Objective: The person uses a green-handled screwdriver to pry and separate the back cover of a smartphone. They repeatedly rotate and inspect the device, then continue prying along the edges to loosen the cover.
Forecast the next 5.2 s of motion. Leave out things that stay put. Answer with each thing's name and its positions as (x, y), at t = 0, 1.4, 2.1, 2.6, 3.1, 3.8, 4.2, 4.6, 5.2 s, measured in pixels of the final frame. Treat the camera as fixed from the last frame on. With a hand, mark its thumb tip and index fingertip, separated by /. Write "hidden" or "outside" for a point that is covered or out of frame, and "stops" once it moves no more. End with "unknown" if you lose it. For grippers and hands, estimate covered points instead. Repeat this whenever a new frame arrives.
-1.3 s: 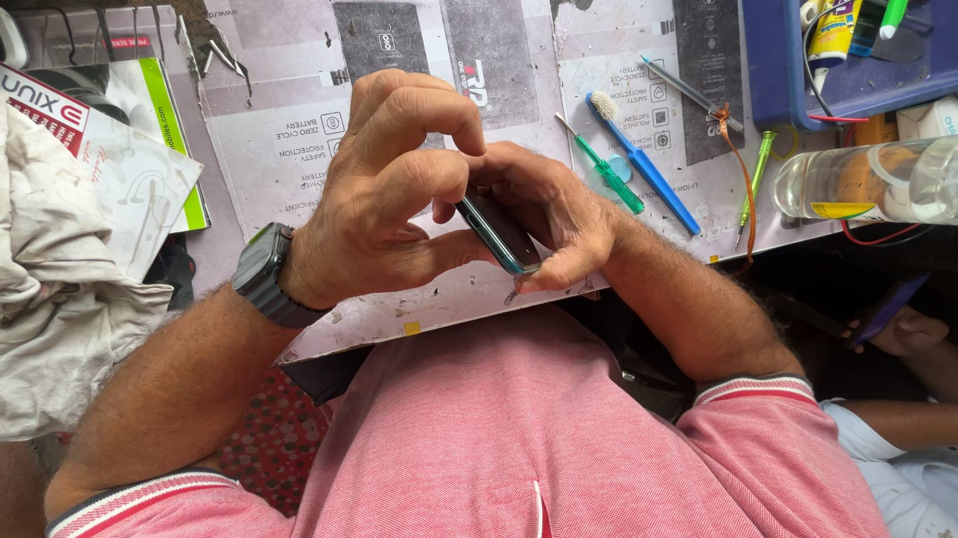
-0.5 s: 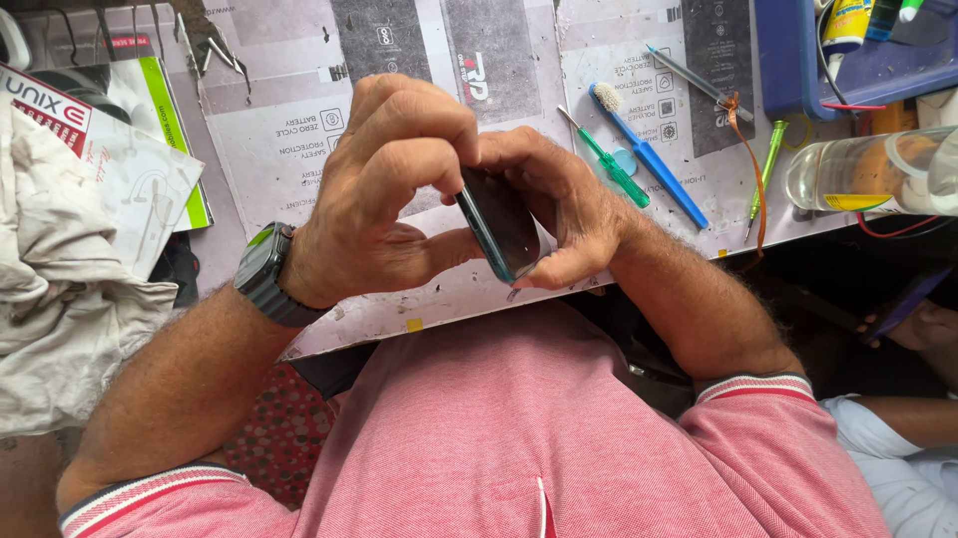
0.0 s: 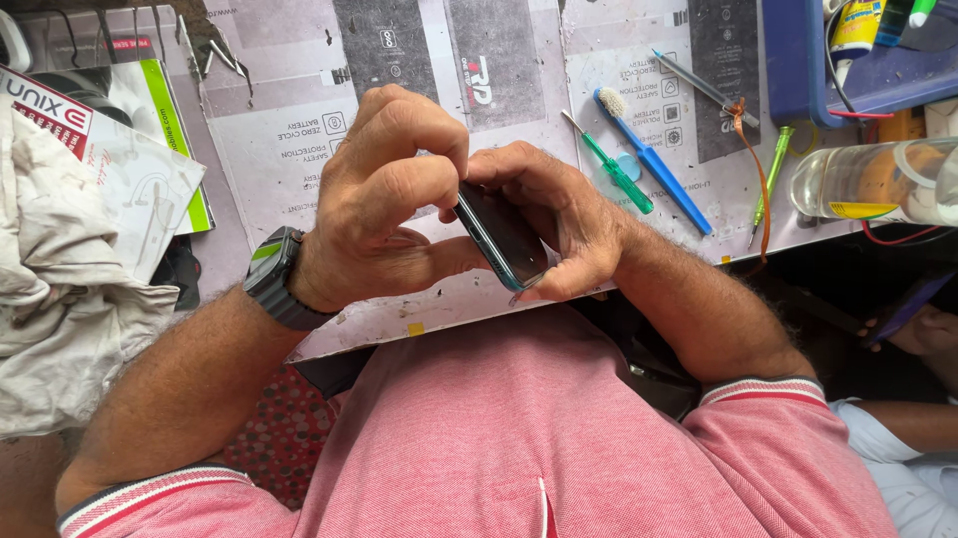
teal smartphone: (500, 233) (503, 210) (501, 219) (515, 214) (502, 192) (498, 211) (499, 243) (490, 261) (487, 252)
left hand: (518, 267)/(454, 197) (493, 213)/(454, 188) (491, 211)/(451, 162) (497, 207)/(457, 163) (510, 228)/(490, 179) (512, 278)/(486, 155) (510, 297)/(488, 201) (505, 305)/(476, 229) (500, 298)/(458, 206)
right hand: (521, 301)/(469, 181) (502, 263)/(463, 130) (490, 249)/(457, 136) (519, 245)/(452, 139) (518, 272)/(472, 112) (508, 264)/(485, 139) (503, 271)/(481, 172) (490, 277)/(470, 195) (511, 293)/(459, 181)

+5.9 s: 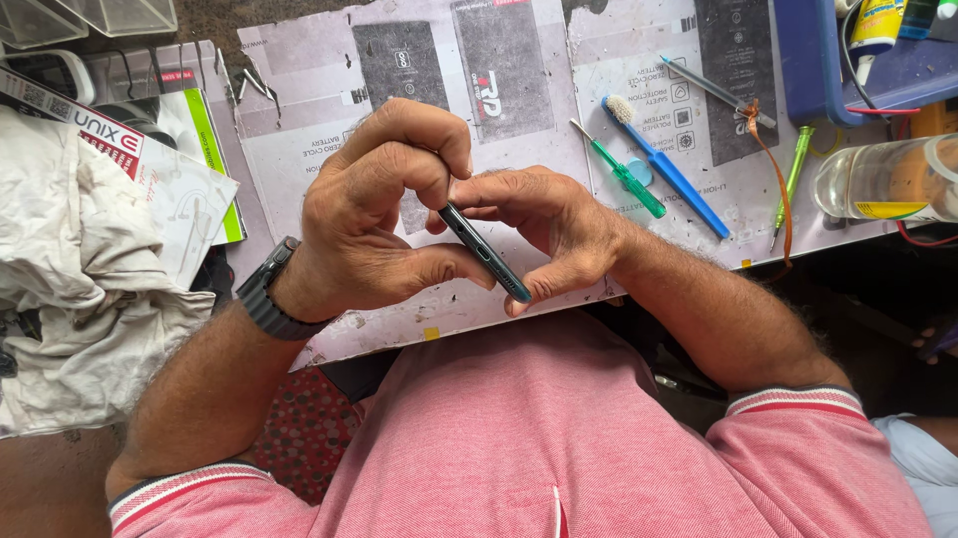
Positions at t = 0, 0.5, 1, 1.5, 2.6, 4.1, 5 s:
teal smartphone: (484, 253) (488, 248) (487, 249) (489, 250) (474, 231) (482, 156) (466, 172)
left hand: (490, 292)/(445, 203) (498, 285)/(443, 208) (498, 294)/(450, 214) (501, 295)/(454, 219) (525, 296)/(462, 185) (437, 145)/(426, 92) (433, 151)/(417, 108)
right hand: (515, 320)/(453, 202) (520, 316)/(460, 204) (521, 315)/(462, 203) (523, 315)/(463, 203) (516, 306)/(467, 176) (564, 155)/(453, 141) (527, 197)/(470, 135)

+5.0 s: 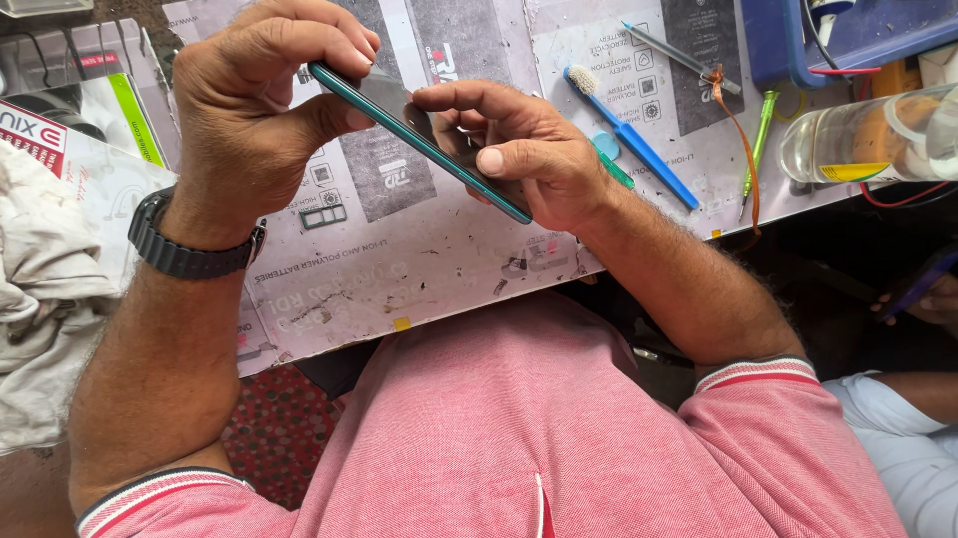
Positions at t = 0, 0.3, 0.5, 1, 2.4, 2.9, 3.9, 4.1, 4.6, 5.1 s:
teal smartphone: (422, 140) (423, 138) (434, 103) (501, 103) (428, 164) (426, 165) (454, 135) (450, 133) (455, 134) (446, 133)
left hand: (384, 118)/(362, 70) (389, 117)/(361, 73) (363, 94)/(343, 55) (444, 144)/(408, 65) (435, 214)/(406, 85) (428, 216)/(407, 88) (367, 91)/(364, 54) (355, 77)/(363, 58) (353, 70)/(365, 40) (366, 72)/(366, 43)
right hand: (488, 164)/(426, 103) (488, 162)/(424, 105) (567, 114)/(438, 94) (482, 184)/(472, 30) (467, 252)/(432, 96) (465, 253)/(428, 94) (529, 71)/(390, 101) (523, 67)/(393, 106) (510, 69)/(392, 112) (498, 77)/(391, 112)

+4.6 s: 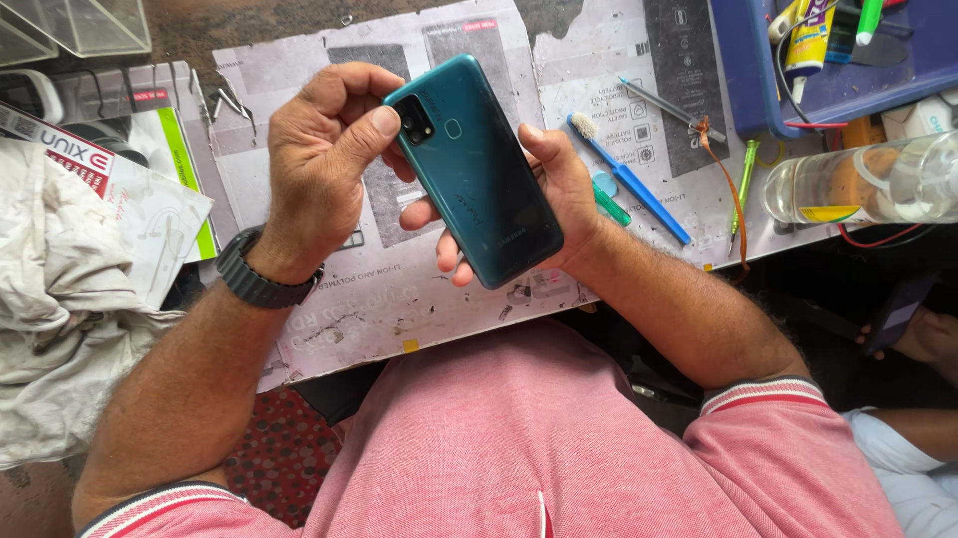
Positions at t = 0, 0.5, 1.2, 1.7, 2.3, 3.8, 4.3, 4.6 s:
teal smartphone: (474, 170) (466, 169) (462, 180) (455, 194) (451, 190) (465, 194) (469, 152) (479, 165)
green-handled screwdriver: (605, 202) (605, 202) (605, 202) (605, 202) (605, 202) (605, 202) (605, 202) (586, 162)
left hand: (390, 114)/(401, 90) (401, 116)/(402, 92) (441, 157)/(404, 94) (442, 170)/(417, 133) (449, 176)/(426, 154) (505, 258)/(474, 189) (488, 168)/(439, 69) (489, 200)/(462, 81)
right hand: (524, 118)/(419, 150) (513, 124)/(418, 150) (501, 198)/(432, 130) (472, 255)/(430, 126) (470, 250)/(428, 133) (500, 212)/(447, 139) (497, 216)/(474, 108) (586, 175)/(575, 143)

